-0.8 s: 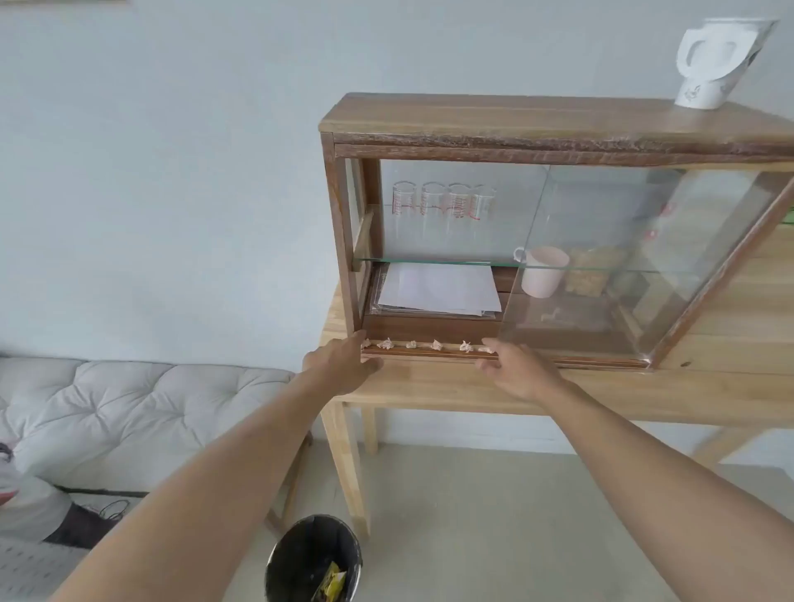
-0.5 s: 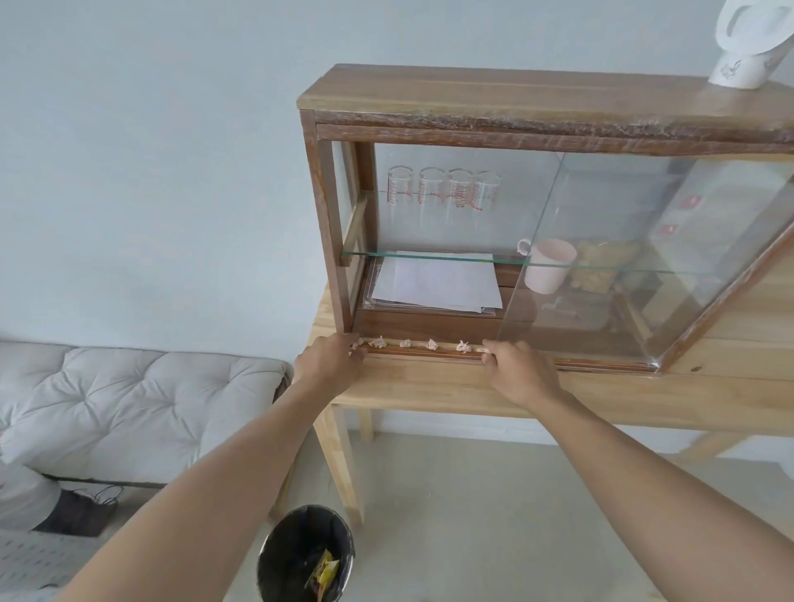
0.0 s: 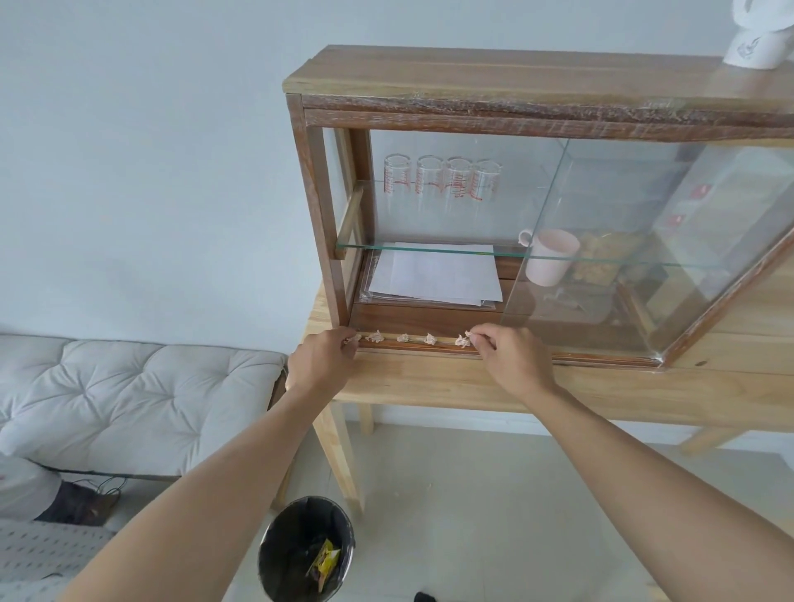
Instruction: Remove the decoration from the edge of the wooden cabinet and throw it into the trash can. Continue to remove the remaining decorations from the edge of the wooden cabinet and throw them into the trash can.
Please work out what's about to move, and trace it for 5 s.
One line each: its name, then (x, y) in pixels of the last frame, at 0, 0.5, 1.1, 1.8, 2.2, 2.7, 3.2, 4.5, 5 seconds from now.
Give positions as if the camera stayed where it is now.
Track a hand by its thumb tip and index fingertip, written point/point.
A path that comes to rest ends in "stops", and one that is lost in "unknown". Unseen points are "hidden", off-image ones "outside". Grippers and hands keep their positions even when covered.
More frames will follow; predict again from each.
small pale pink decoration: (356, 336) (340, 353) (261, 437) (268, 559) (294, 564) hidden hidden hidden hidden
small pale pink decoration: (463, 340) (461, 340) (358, 423) (311, 537) (313, 543) hidden hidden hidden hidden
left hand: (351, 338)/(354, 329) (343, 350)/(346, 344) (261, 433)/(267, 429) (267, 554)/(273, 556) (299, 564)/(286, 554) (268, 549)/(255, 532) (238, 464)/(220, 432) (373, 334)/(378, 337) (404, 333)/(404, 335)
right hand: (477, 335)/(471, 336) (463, 337)/(465, 344) (357, 423)/(363, 427) (309, 536)/(314, 538) (314, 554)/(314, 536) (293, 537)/(297, 517) (260, 444)/(271, 418) (429, 344)/(427, 333) (438, 343)/(437, 341)

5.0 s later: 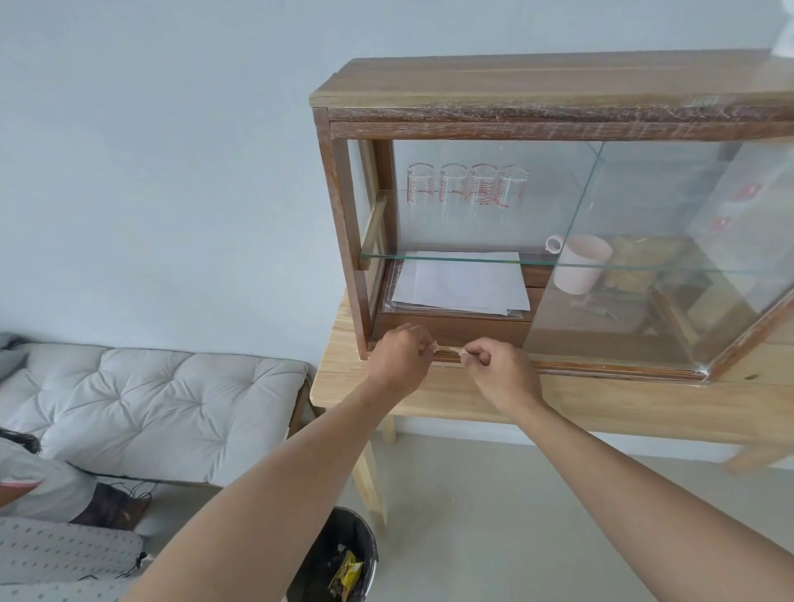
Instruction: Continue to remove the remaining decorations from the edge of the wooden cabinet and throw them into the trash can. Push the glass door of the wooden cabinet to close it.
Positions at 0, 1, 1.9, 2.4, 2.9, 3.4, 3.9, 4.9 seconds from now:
small pale pink decoration: (434, 346) (363, 394) (291, 555) hidden hidden hidden hidden hidden
small pale pink decoration: (465, 354) (387, 406) (328, 530) hidden hidden hidden hidden hidden
sliding glass cabinet door: (664, 263) (664, 263) (664, 263) (664, 263) (664, 263) (664, 263) (664, 263) (597, 267)
left hand: (428, 343)/(429, 345) (361, 400)/(356, 401) (280, 563)/(290, 556) (308, 578)/(298, 564) (266, 539)/(252, 512) (259, 413)/(244, 370) (384, 352)/(360, 307) (382, 347)/(353, 284)
right hand: (464, 354)/(463, 352) (386, 407)/(386, 406) (332, 529)/(333, 531) (338, 560)/(340, 537) (298, 514)/(304, 489) (324, 398)/(325, 379) (516, 323)/(513, 314) (539, 307)/(520, 240)

